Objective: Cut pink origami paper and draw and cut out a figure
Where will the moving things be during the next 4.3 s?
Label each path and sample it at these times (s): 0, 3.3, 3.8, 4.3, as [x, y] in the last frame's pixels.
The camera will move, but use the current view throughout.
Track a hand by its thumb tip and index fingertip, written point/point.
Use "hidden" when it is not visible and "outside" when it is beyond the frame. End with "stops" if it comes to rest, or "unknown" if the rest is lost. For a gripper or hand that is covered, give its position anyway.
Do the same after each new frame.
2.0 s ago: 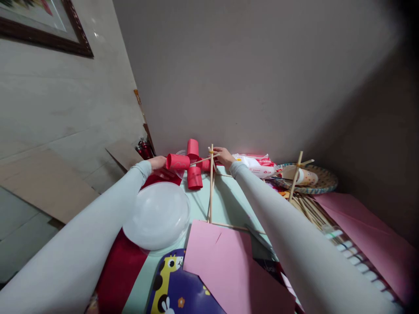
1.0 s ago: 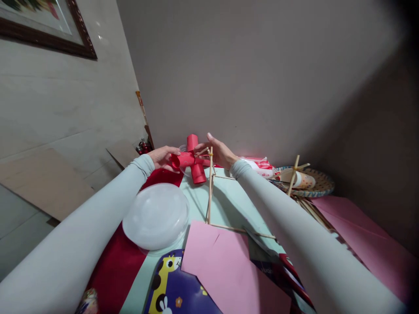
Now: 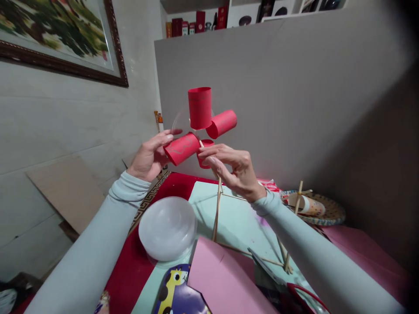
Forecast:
red paper tube wheel: [200, 129] [193, 184] stops
right hand: [209, 158]/[202, 170] [212, 166]/[203, 162] [291, 204]/[274, 200] outside

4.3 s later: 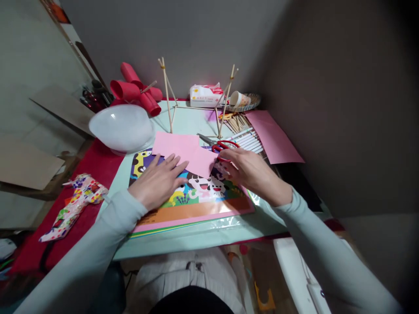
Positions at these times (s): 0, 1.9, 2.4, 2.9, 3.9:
notched pink paper sheet: [196, 160] [200, 188] [202, 204] [197, 193] [202, 186]
left hand: [186, 178]/[189, 163] [170, 191]/[177, 170] [172, 198]/[179, 185] [176, 201]/[186, 184] [188, 225]/[202, 201]
right hand: [225, 162]/[219, 161] [211, 172]/[205, 166] [203, 193]/[193, 187] [269, 139]/[261, 134] [256, 150]/[252, 153]

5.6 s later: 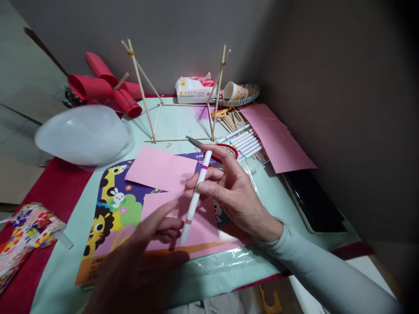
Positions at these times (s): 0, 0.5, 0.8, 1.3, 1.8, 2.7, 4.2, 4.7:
white marker with purple band: [197, 194] [204, 186] [206, 187] [238, 194] [182, 220] [179, 216] [185, 210] [185, 217]
small white marker cap: [185, 235] [180, 226] [181, 225] [170, 223] [162, 230] [169, 220] [171, 212] [175, 218]
right hand: [197, 184]/[202, 148] [205, 181]/[204, 174] [213, 173]/[213, 173] [233, 190]/[219, 188] [198, 214]/[182, 205] [191, 215]/[187, 211] [201, 214]/[186, 199] [199, 219]/[190, 210]

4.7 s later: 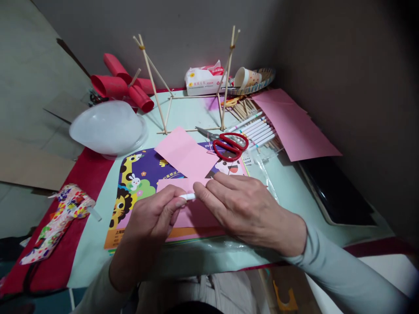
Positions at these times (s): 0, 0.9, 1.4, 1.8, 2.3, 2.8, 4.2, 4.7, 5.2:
rectangular pink paper sheet: [186, 154] [186, 154] [169, 161] [172, 159] stops
white marker with purple band: [192, 196] [196, 181] [197, 189] [192, 179] [185, 187] [183, 190] [260, 68] [338, 106] [226, 183]
small white marker cap: [184, 198] [171, 189] [167, 192] [162, 186] [168, 182] [169, 188] hidden hidden hidden
left hand: [182, 194]/[185, 211] [182, 189]/[182, 183] [170, 189]/[174, 194] [171, 183]/[170, 181] [177, 179]/[173, 180] [179, 184]/[174, 187] [192, 213]/[196, 190] [184, 224]/[188, 199] [182, 235]/[197, 214]
right hand: [206, 197]/[198, 191] [207, 183]/[202, 178] [198, 176]/[198, 177] [190, 187]/[192, 178] [182, 195]/[188, 205] [198, 190]/[195, 194] [254, 72]/[260, 66] [309, 78]/[265, 111] [203, 181]/[206, 182]

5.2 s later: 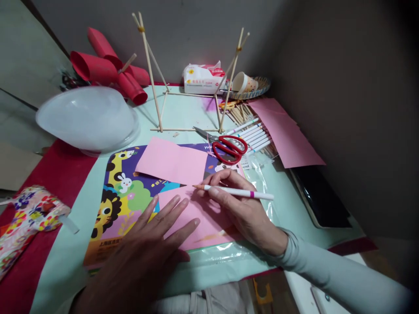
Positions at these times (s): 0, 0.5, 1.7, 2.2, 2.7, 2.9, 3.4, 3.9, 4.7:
notched pink paper sheet: [195, 216] [195, 216] [195, 216] [195, 216] [195, 216] [195, 216] [177, 230] [183, 183] [184, 196]
rectangular pink paper sheet: [172, 161] [172, 161] [172, 161] [172, 161] [172, 161] [172, 161] [174, 160] [151, 187] [189, 163]
white marker with purple band: [234, 192] [236, 192] [232, 172] [245, 192] [237, 200] [251, 215] [216, 195] [224, 224] [231, 222]
left hand: [181, 248]/[197, 222] [195, 234]/[204, 222] [192, 245]/[204, 227] [188, 246]/[201, 228] [191, 244]/[203, 226] [192, 241]/[203, 222] [156, 265]/[177, 249] [162, 225]/[172, 206] [195, 248]/[203, 223]
right hand: [211, 189]/[212, 190] [211, 186]/[213, 191] [228, 172]/[231, 176] [220, 187]/[227, 190] [218, 195]/[215, 193] [220, 197]/[204, 193] [199, 191]/[192, 186] [211, 218]/[200, 212] [212, 218]/[201, 208]

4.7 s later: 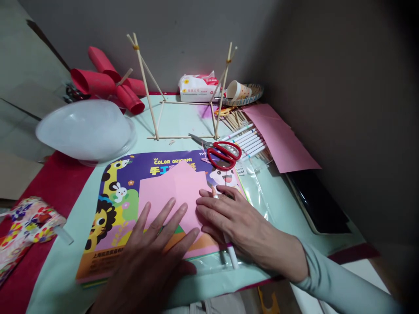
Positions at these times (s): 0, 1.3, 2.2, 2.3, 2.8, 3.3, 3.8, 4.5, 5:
notched pink paper sheet: [178, 202] [177, 206] [176, 214] [176, 214] [170, 214] [172, 211] [171, 211] [171, 208] [169, 211]
rectangular pink paper sheet: [182, 169] [175, 182] [181, 189] [182, 188] [182, 186] [181, 187] [181, 187] [183, 185] [174, 188]
white marker with purple band: [225, 229] [221, 214] [239, 194] [257, 186] [212, 239] [207, 244] [206, 243] [207, 245] [206, 212]
left hand: [189, 256]/[197, 230] [185, 236]/[184, 203] [177, 242]/[181, 212] [178, 242]/[181, 210] [166, 264]/[183, 248] [195, 275]/[195, 255] [192, 273]/[198, 250] [192, 262]/[192, 239] [194, 261]/[193, 237]
right hand: [205, 225]/[195, 215] [208, 208]/[191, 199] [215, 188]/[201, 174] [240, 165]/[217, 172] [204, 229]/[187, 219] [197, 235]/[182, 222] [194, 235]/[182, 226] [192, 237]/[182, 225] [192, 215]/[179, 212]

